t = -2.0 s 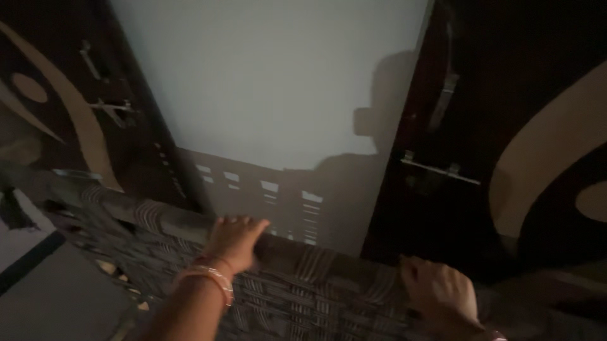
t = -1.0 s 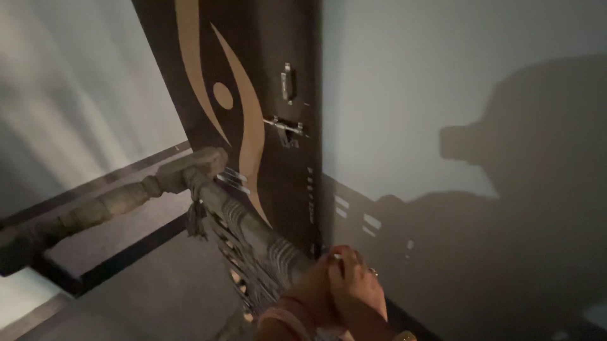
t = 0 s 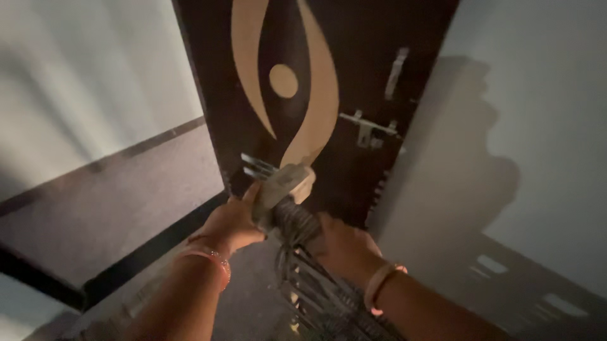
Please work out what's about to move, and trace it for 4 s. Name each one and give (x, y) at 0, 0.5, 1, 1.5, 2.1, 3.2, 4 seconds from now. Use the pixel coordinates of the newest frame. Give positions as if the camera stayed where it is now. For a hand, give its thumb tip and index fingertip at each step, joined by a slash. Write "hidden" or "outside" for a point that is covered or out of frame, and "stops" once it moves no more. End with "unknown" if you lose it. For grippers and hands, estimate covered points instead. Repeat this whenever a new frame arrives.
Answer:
wooden cot with woven webbing: (318, 289) (313, 287) (306, 278) (277, 311) outside outside hidden
left hand: (258, 239)/(253, 181) (265, 236)/(258, 176) (264, 239)/(253, 185) (243, 249)/(233, 197) (231, 266)/(221, 249) outside outside
right hand: (315, 257)/(320, 217) (289, 254)/(289, 193) (289, 246)/(295, 205) (259, 252)/(293, 227) (283, 266)/(295, 244) outside outside

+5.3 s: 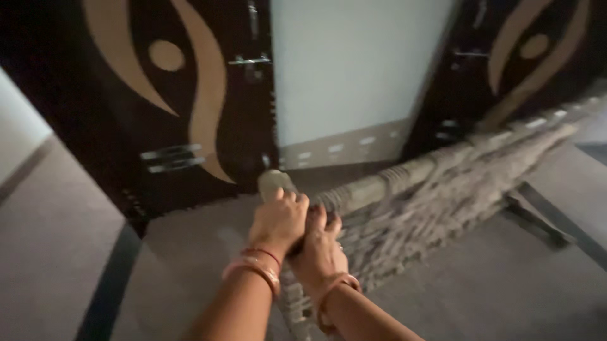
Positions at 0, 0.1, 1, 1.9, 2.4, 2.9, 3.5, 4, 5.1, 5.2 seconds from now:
wooden cot with woven webbing: (436, 204) (448, 199) (378, 206) outside outside outside outside outside outside (459, 333)
left hand: (305, 209)/(300, 202) (309, 204)/(301, 194) (300, 185)/(296, 176) outside/(290, 314) outside outside outside outside outside outside
right hand: (288, 245)/(320, 208) (283, 243)/(325, 207) (281, 261)/(321, 235) outside outside outside outside outside outside outside

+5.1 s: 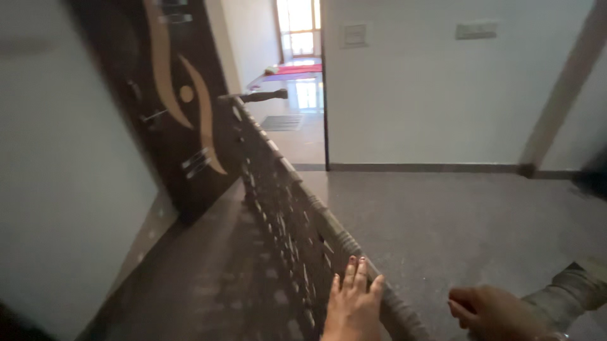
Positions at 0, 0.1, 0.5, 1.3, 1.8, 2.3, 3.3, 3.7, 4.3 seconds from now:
wooden cot with woven webbing: (294, 223) (290, 216) (280, 205) (327, 226) (338, 220) (362, 214) (418, 204) (394, 192) (373, 196)
left hand: (376, 312)/(381, 272) (359, 284)/(369, 255) (347, 240)/(349, 235) (353, 262)/(362, 255) (371, 243)/(387, 245) (432, 230)/(437, 228) (528, 208)/(540, 202) (490, 207)/(522, 185) (371, 153)/(374, 153)
right hand: (451, 304)/(461, 315) (452, 306)/(462, 315) (365, 272)/(374, 263) (388, 311)/(404, 288) (401, 288)/(418, 269) (464, 263)/(482, 246) (564, 238)/(586, 215) (562, 236)/(581, 222) (385, 164)/(396, 158)

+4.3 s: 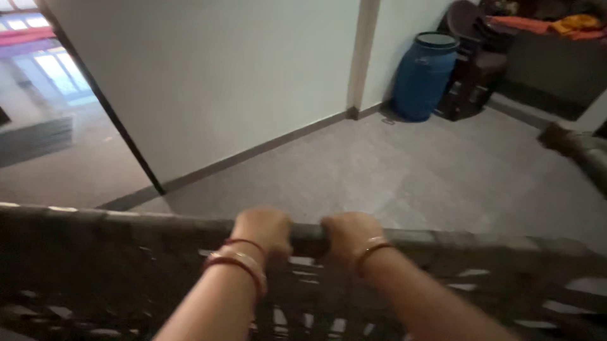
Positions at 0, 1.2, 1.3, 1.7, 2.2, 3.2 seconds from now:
wooden cot with woven webbing: (294, 284) (69, 269) (39, 262) (39, 262) (39, 262) outside
left hand: (282, 244)/(281, 234) (161, 248)/(164, 221) (80, 243)/(82, 209) outside outside outside
right hand: (319, 256)/(327, 232) (289, 227)/(297, 204) (273, 218)/(282, 196) (208, 207)/(220, 191) outside outside

